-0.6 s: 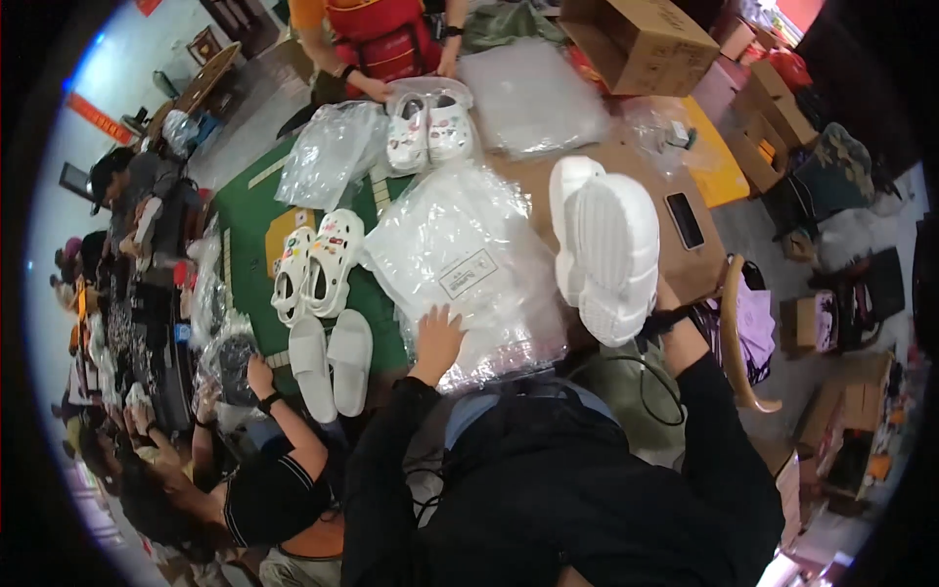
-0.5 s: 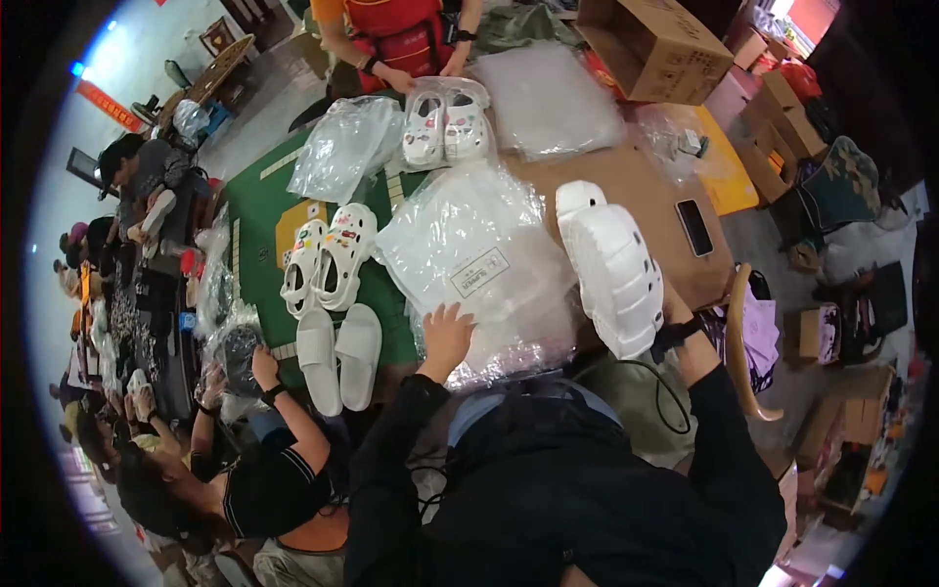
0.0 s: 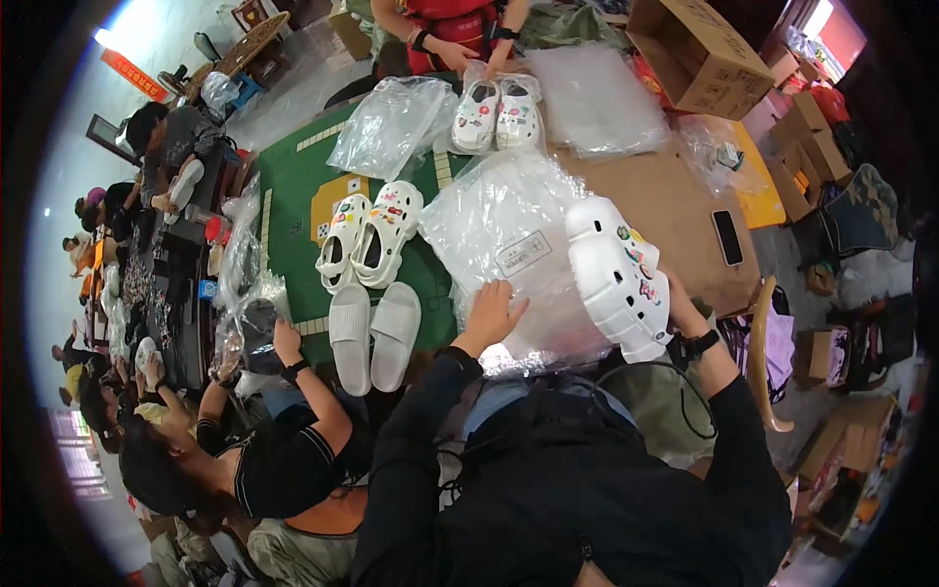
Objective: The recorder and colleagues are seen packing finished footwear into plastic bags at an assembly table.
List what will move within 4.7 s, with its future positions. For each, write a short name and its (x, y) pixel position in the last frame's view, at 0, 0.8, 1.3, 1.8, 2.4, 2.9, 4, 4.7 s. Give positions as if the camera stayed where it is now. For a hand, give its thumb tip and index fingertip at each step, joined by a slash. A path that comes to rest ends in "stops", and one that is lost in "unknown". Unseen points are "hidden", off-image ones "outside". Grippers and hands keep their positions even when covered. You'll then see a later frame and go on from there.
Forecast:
pair of white clogs with colorful charms: (618, 279) (563, 326) (570, 328) (565, 302) (548, 274) (537, 277) (491, 175) (529, 250)
clear plastic bag with printed label: (514, 254) (503, 239) (513, 244) (520, 251) (520, 246) (515, 251) (498, 187) (525, 253)
left hand: (517, 301)/(507, 295) (487, 290)/(502, 262) (505, 314)/(527, 281) (499, 316)/(500, 300) (511, 324)/(511, 314) (494, 325)/(486, 317) (401, 210)/(408, 210) (533, 327)/(531, 327)
right hand: (643, 279)/(632, 267) (590, 325)/(576, 312) (588, 327)/(578, 312) (585, 313)/(591, 295) (550, 283)/(556, 277) (593, 263)/(593, 249) (601, 139)/(600, 153) (585, 274)/(552, 285)

